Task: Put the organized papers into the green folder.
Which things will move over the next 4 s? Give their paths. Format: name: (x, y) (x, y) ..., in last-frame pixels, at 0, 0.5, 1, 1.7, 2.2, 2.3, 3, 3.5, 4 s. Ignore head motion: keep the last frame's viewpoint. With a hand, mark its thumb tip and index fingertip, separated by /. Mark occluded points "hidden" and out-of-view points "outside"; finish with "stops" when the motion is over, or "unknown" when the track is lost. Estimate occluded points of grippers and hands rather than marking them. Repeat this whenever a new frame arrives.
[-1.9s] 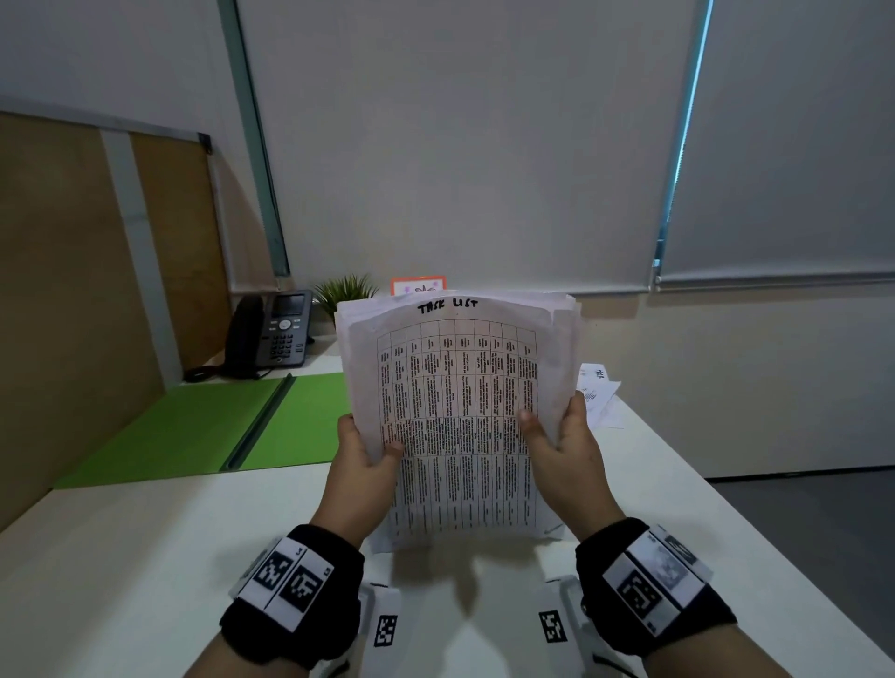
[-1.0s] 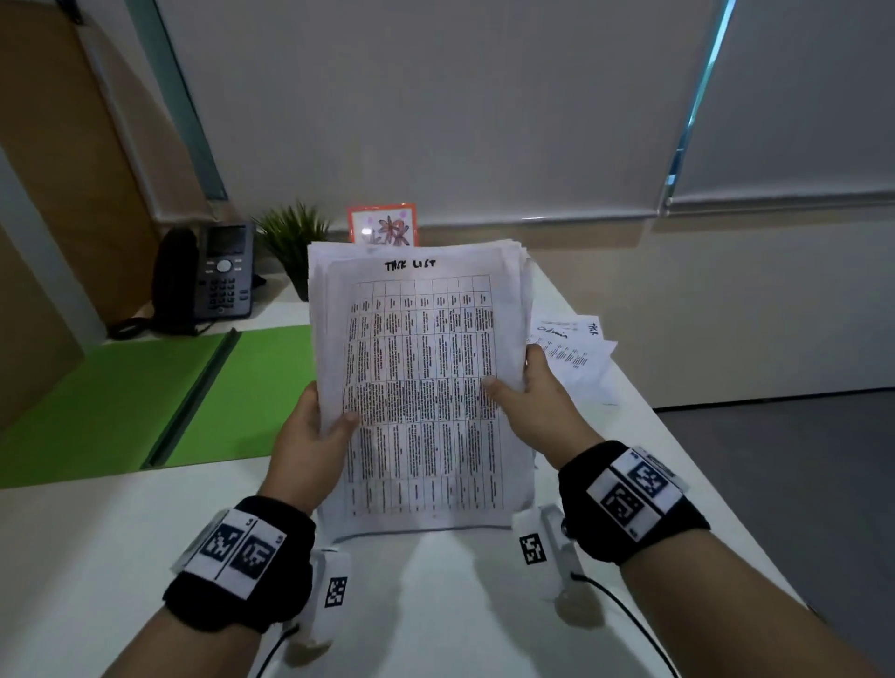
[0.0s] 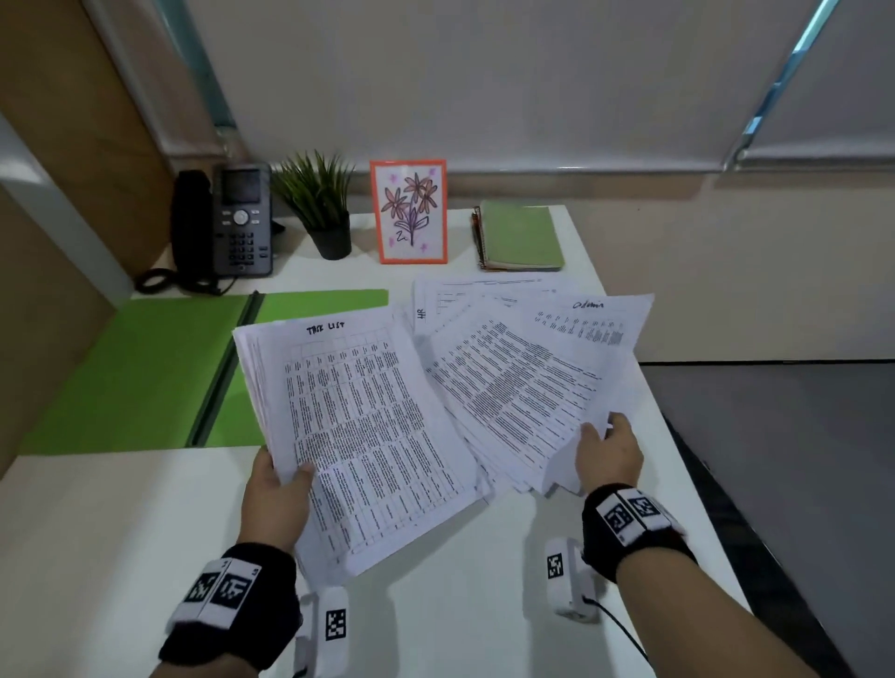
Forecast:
thick stack of printed papers: (364, 436) (348, 462) (337, 514) (359, 488) (363, 480) (361, 479) (358, 530) (352, 479) (339, 454)
printed sheets headed cursive 'admin': (534, 380) (562, 337) (416, 404) (440, 416) (449, 388) (464, 384) (397, 355) (355, 457) (341, 435)
left hand: (307, 459)/(300, 439) (291, 486)/(282, 470) (283, 466)/(287, 487) (312, 507)/(271, 492) (311, 511)/(291, 492) (309, 509)/(288, 488) (295, 512)/(271, 485) (287, 483)/(275, 476) (265, 463)/(261, 439)
right hand: (594, 423)/(609, 414) (634, 408)/(636, 402) (492, 455)/(494, 453) (491, 399)/(499, 400) (522, 360)/(516, 358) (543, 332)/(533, 329) (520, 259)/(516, 251) (410, 336)/(442, 316) (384, 418)/(427, 386)

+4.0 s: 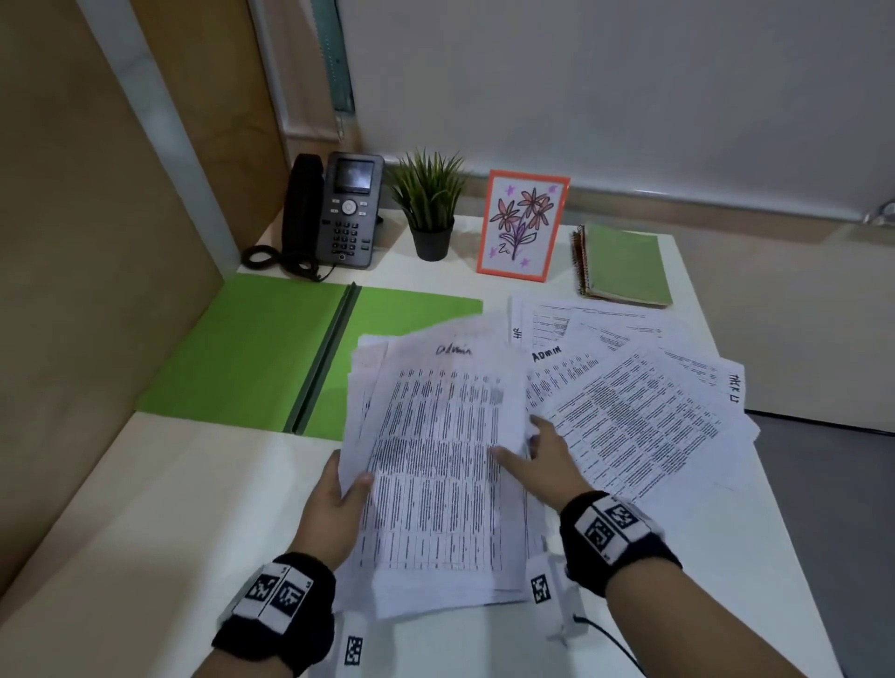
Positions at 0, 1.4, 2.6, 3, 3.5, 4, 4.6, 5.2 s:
thick stack of printed papers: (436, 472) (487, 420) (478, 428) (494, 414) (485, 419) (489, 461) (440, 446) (426, 480)
printed sheets with block-letter 'ADMIN' page: (636, 424) (636, 424) (636, 424) (636, 424) (636, 424) (636, 424) (655, 408) (611, 382)
left hand: (369, 471)/(363, 444) (426, 426)/(383, 382) (399, 425)/(388, 392) (419, 422)/(398, 393) (422, 454)/(402, 426) (419, 460)/(423, 445) (384, 461)/(382, 446) (394, 480)/(381, 464)
right hand: (486, 446)/(524, 416) (546, 435)/(593, 399) (553, 406)/(640, 327) (560, 425)/(593, 405) (547, 450)/(560, 436) (643, 463)/(703, 471) (641, 473)/(676, 465) (596, 452)/(606, 447)

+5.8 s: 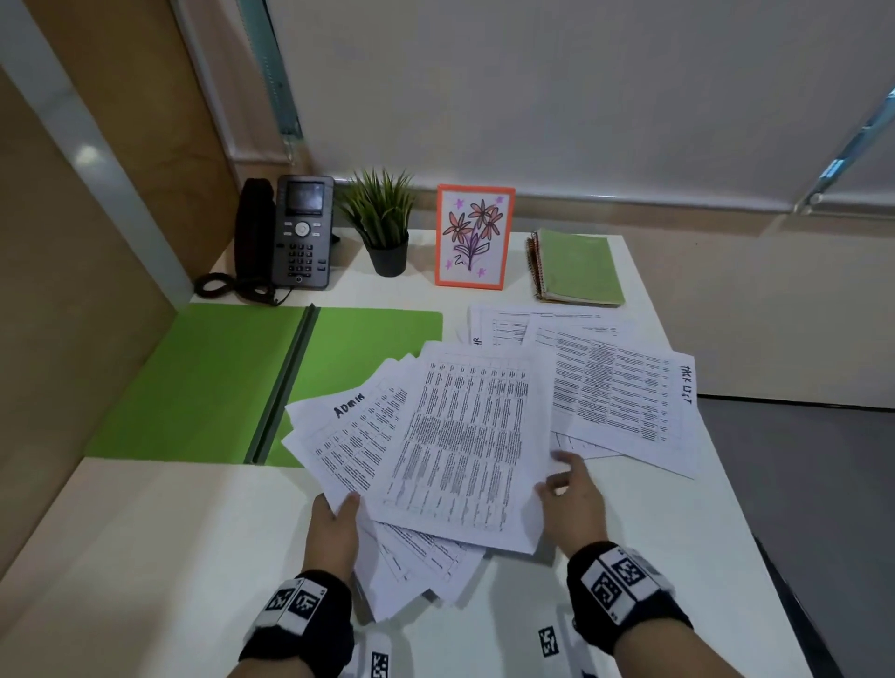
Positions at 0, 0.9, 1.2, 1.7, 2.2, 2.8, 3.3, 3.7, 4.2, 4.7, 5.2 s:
thick stack of printed papers: (406, 556) (402, 485) (424, 434) (451, 431) (443, 438) (442, 425) (442, 447) (388, 450) (392, 448) (385, 455) (387, 462)
printed sheets with block-letter 'ADMIN' page: (454, 447) (401, 476) hidden hidden hidden hidden hidden hidden hidden hidden hidden
printed sheets headed 'TASK LIST': (615, 391) (615, 391) (615, 391) (615, 391) (615, 391) (615, 391) (615, 391) (615, 391) (600, 383) (579, 369) (517, 350)
left hand: (353, 492)/(335, 485) (356, 488)/(332, 471) (359, 437)/(352, 410) (392, 424)/(342, 392) (378, 452)/(343, 418) (392, 464)/(367, 434) (375, 454)/(358, 425) (333, 467)/(331, 455) (340, 463)/(339, 449) (332, 472)/(331, 458) (336, 478)/(335, 462)
right hand: (544, 484)/(546, 461) (470, 427)/(484, 393) (479, 385)/(501, 356) (515, 435)/(571, 402) (505, 439)/(556, 419) (496, 445)/(525, 420) (502, 426)/(519, 406) (519, 427)/(535, 400) (477, 410)/(512, 377) (496, 392)/(504, 382) (493, 369)/(486, 364)

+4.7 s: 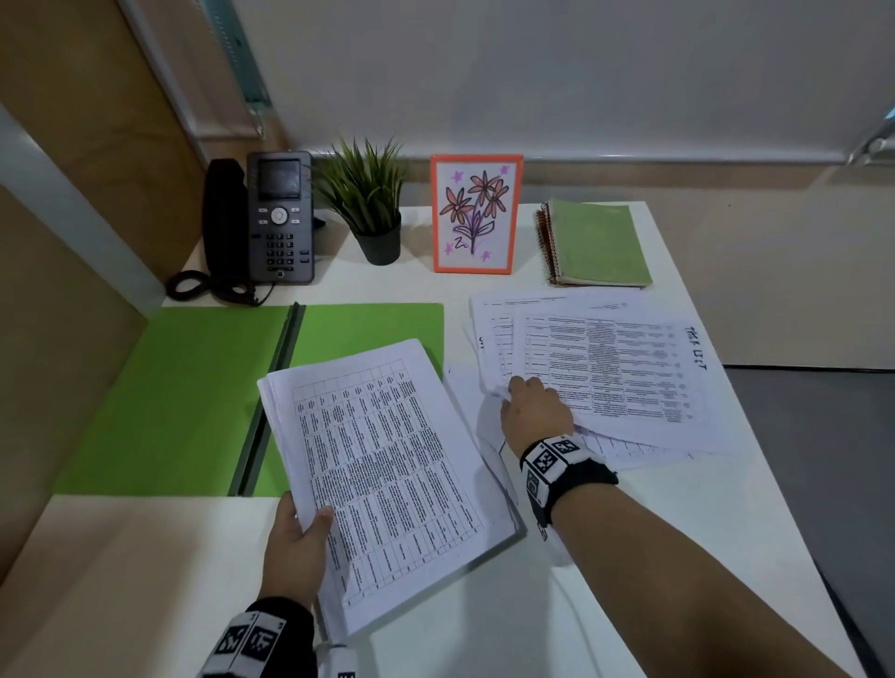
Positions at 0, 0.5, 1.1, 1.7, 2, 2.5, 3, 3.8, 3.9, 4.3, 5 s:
thick stack of printed papers: (386, 479) (388, 488) (387, 507) (420, 426) (427, 373) (416, 444) (416, 441) (434, 456) (434, 461) (412, 478) (408, 479)
printed sheets headed 'TASK LIST': (604, 370) (533, 362) (407, 449) (432, 388) hidden hidden hidden hidden hidden hidden hidden
printed sheets headed 'SECURITY': (636, 450) (636, 450) (636, 450) (636, 450) (636, 450) (636, 450) (636, 450) (636, 450) (636, 450) (566, 395) (570, 394)
left hand: (326, 505)/(324, 488) (331, 512)/(329, 491) (350, 497)/(337, 492) (347, 469)/(332, 441) (369, 461)/(328, 422) (345, 469)/(289, 432) (344, 464)/(301, 449) (360, 462)/(348, 432) (359, 469)/(343, 441) (346, 483)/(324, 464) (344, 493)/(323, 475)
right hand: (509, 399)/(517, 386) (505, 386)/(496, 378) (486, 526)/(471, 518) (481, 397)/(512, 366) (491, 419)/(533, 391) (494, 460)/(527, 418) (494, 445)/(514, 420) (499, 417)/(510, 397) (529, 417)/(538, 402) (610, 427)/(669, 406) (623, 425)/(653, 413)

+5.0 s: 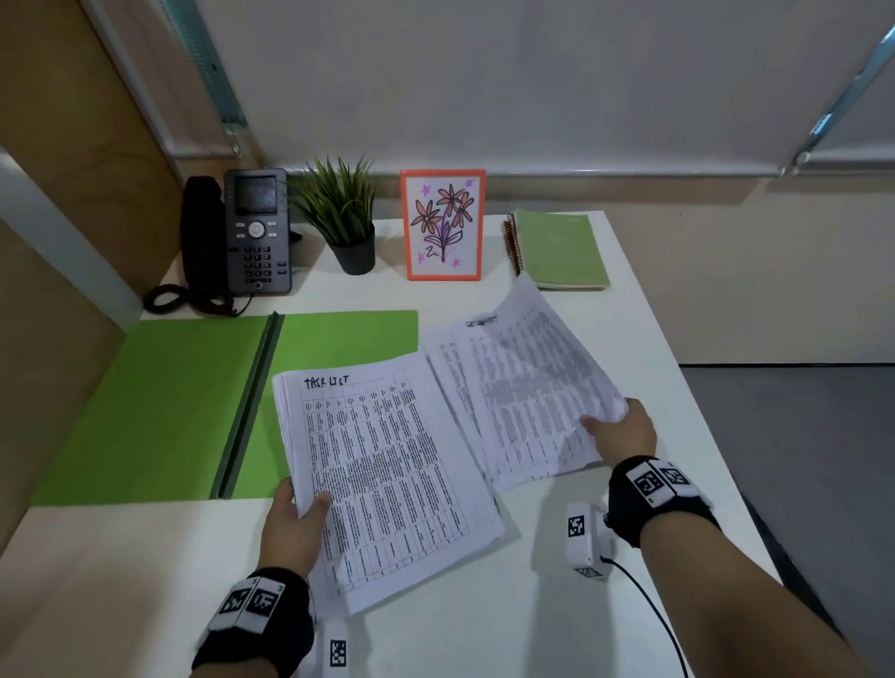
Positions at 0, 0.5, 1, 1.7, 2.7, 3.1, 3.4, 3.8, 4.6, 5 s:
thick stack of printed papers: (386, 475) (388, 484) (386, 494) (440, 426) (454, 477) (445, 487) (441, 476) (442, 472) (402, 464) (282, 418)
printed sheets headed 'SECURITY': (531, 384) (485, 354) (359, 491) (408, 516) hidden hidden hidden hidden hidden hidden
left hand: (324, 490)/(304, 475) (324, 490)/(308, 473) (328, 468)/(300, 468) (374, 453)/(357, 421) (374, 478)/(317, 452) (370, 491)/(338, 481) (380, 498)/(337, 475) (368, 507)/(347, 490) (314, 499)/(318, 481) (205, 465)/(208, 439)
right hand: (585, 414)/(613, 402) (551, 398)/(583, 384) (442, 489)/(467, 467) (482, 413)/(519, 380) (518, 479)/(571, 452) (515, 493)/(546, 486) (511, 505)/(534, 485) (516, 509)/(529, 502) (460, 466)/(475, 443) (428, 433)/(424, 446)

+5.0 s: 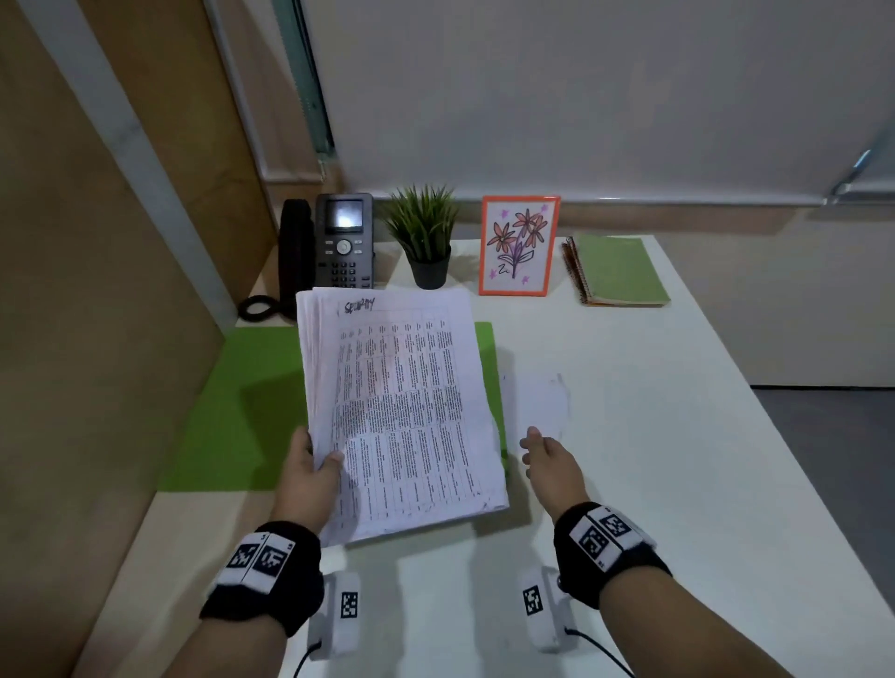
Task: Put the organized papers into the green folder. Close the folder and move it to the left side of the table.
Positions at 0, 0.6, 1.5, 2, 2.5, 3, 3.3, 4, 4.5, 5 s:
thick stack of printed papers: (401, 412) (370, 400) (609, 483) (670, 547) (681, 549) stops
green folder with dark spine: (273, 408) (264, 401) (501, 501) (590, 547) (575, 547) (566, 542) (566, 542) (566, 542) hidden hidden
left hand: (338, 452)/(339, 429) (314, 437)/(312, 418) (535, 512)/(527, 480) (603, 563)/(561, 520) (610, 574)/(569, 518) unknown
right hand: (530, 429)/(520, 443) (486, 466)/(502, 454) (726, 622)/(707, 565) (812, 665)/(803, 645) (822, 666)/(798, 639) unknown

